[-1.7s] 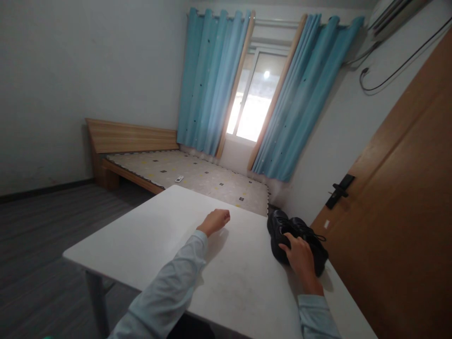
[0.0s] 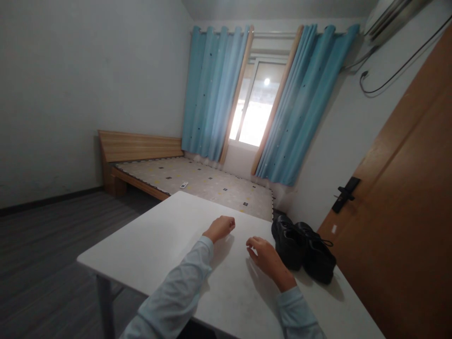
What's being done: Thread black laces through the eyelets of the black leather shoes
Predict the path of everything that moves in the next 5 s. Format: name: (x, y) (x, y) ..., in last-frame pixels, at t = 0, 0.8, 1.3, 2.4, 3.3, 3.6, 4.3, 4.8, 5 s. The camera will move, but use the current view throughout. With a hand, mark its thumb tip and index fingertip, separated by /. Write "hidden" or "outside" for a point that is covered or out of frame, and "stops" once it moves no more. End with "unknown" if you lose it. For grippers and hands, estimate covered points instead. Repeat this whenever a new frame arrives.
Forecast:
black leather shoe: (287, 241) (285, 239) (285, 239) (243, 248) (240, 256) stops
black shoelace: (287, 230) (286, 230) (286, 229) (250, 238) (248, 238) (248, 238) (251, 237) (253, 235) (253, 234)
left hand: (233, 226)/(234, 228) (233, 229)/(234, 230) (233, 229)/(234, 231) (238, 217)/(239, 217) (249, 227)/(249, 230) (249, 228)/(249, 229) (249, 226)/(248, 231) stops
right hand: (251, 248)/(247, 248) (286, 244)/(292, 244) (286, 240)/(288, 237) (236, 257)/(238, 264) (249, 253)/(243, 247) (254, 228)/(255, 233) (253, 234)/(256, 241) (259, 228)/(258, 231) (264, 226)/(263, 230)

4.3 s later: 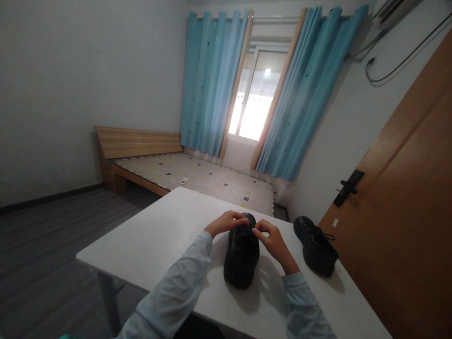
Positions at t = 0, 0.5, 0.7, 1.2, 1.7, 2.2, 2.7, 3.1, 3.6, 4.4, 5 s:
black shoelace: (251, 232) (253, 229) (253, 229) (258, 228) (267, 237) (246, 219) (237, 222) (243, 231) stops
left hand: (249, 221)/(248, 225) (247, 217)/(248, 225) (248, 218)/(248, 225) (248, 219)/(248, 226) (248, 228)/(248, 226) (245, 209)/(242, 210) (231, 199)/(229, 199) (251, 226)/(246, 223) (250, 233)/(246, 229) (246, 232)/(246, 232) (243, 232)/(245, 231)
right hand: (253, 228)/(256, 235) (259, 223)/(258, 226) (264, 220)/(263, 224) (277, 218)/(278, 220) (294, 216)/(293, 218) (257, 227)/(257, 227) (249, 236)/(250, 229) (247, 234)/(249, 228) (249, 235)/(248, 228) (251, 236)/(249, 232) (248, 236)/(247, 232)

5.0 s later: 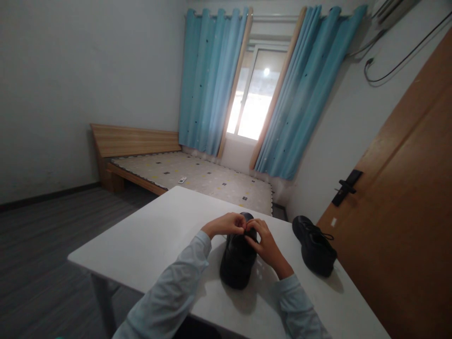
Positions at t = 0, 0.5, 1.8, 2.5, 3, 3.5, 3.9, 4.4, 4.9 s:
black shoelace: (244, 231) (245, 231) (249, 233) (249, 232) (260, 232) (265, 244) (261, 246) (257, 243) (256, 242)
left hand: (241, 233)/(244, 231) (242, 233)/(244, 231) (242, 231)/(242, 230) (243, 231)/(243, 229) (241, 232)/(245, 232) (249, 226)/(251, 223) (247, 230)/(253, 224) stops
right hand: (247, 236)/(246, 232) (248, 235)/(247, 233) (252, 230)/(252, 233) (254, 234)/(251, 234) (277, 224)/(273, 233) (301, 216)/(280, 222) (262, 226)/(259, 227) (251, 231)/(254, 234) (251, 228)/(254, 230)

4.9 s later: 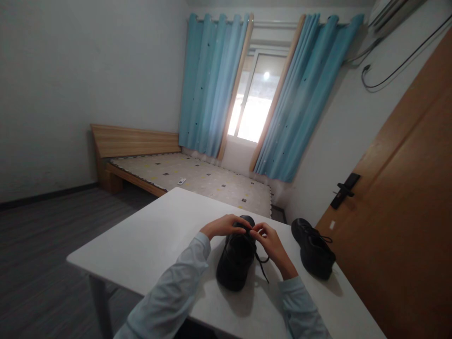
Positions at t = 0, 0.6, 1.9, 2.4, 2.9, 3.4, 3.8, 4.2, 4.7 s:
black shoelace: (255, 244) (255, 243) (255, 242) (255, 240) (259, 230) (260, 228) (262, 228) (258, 251) (247, 233)
left hand: (247, 233)/(252, 228) (246, 233)/(251, 227) (246, 233)/(251, 228) (247, 233)/(251, 229) (246, 233)/(252, 228) (246, 233)/(251, 228) (245, 233)/(251, 228) (246, 225)/(251, 227) (241, 230)/(240, 228)
right hand: (250, 230)/(253, 232) (251, 227)/(252, 232) (255, 231)/(258, 228) (255, 237)/(256, 231) (267, 227)/(265, 223) (270, 225)/(268, 221) (273, 226)/(269, 222) (267, 230)/(261, 224) (250, 236)/(248, 224)

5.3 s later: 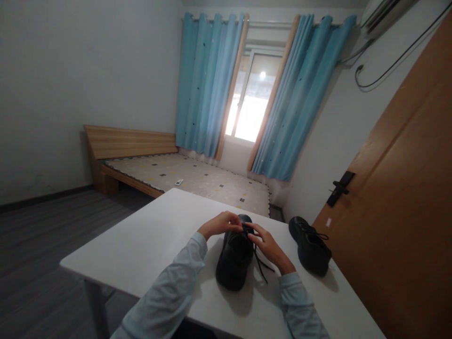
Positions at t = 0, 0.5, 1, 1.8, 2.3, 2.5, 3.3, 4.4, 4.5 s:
black shoelace: (243, 232) (243, 231) (243, 230) (242, 229) (239, 226) (238, 223) (238, 217) (241, 233) (242, 233)
left hand: (244, 231)/(241, 230) (245, 224)/(242, 225) (247, 231)/(243, 224) (241, 232)/(241, 223) (236, 224)/(235, 220) (234, 217)/(232, 213) (233, 206)/(231, 204) (240, 221)/(241, 221) (240, 224)/(241, 222)
right hand: (249, 235)/(244, 223) (249, 234)/(244, 223) (249, 235)/(244, 224) (248, 235)/(244, 224) (249, 235)/(244, 224) (249, 235)/(244, 224) (249, 235)/(244, 224) (252, 231)/(252, 230) (251, 232)/(252, 230)

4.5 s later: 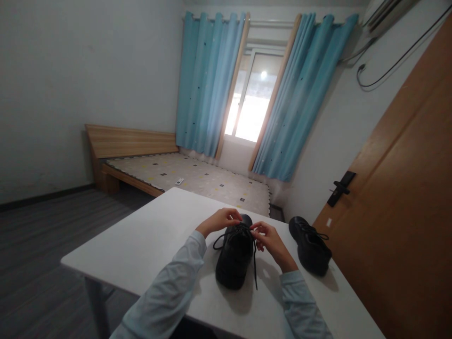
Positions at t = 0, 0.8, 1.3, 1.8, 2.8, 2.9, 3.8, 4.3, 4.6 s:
black shoelace: (242, 232) (245, 231) (246, 231) (247, 231) (247, 230) (247, 230) (249, 231) stops

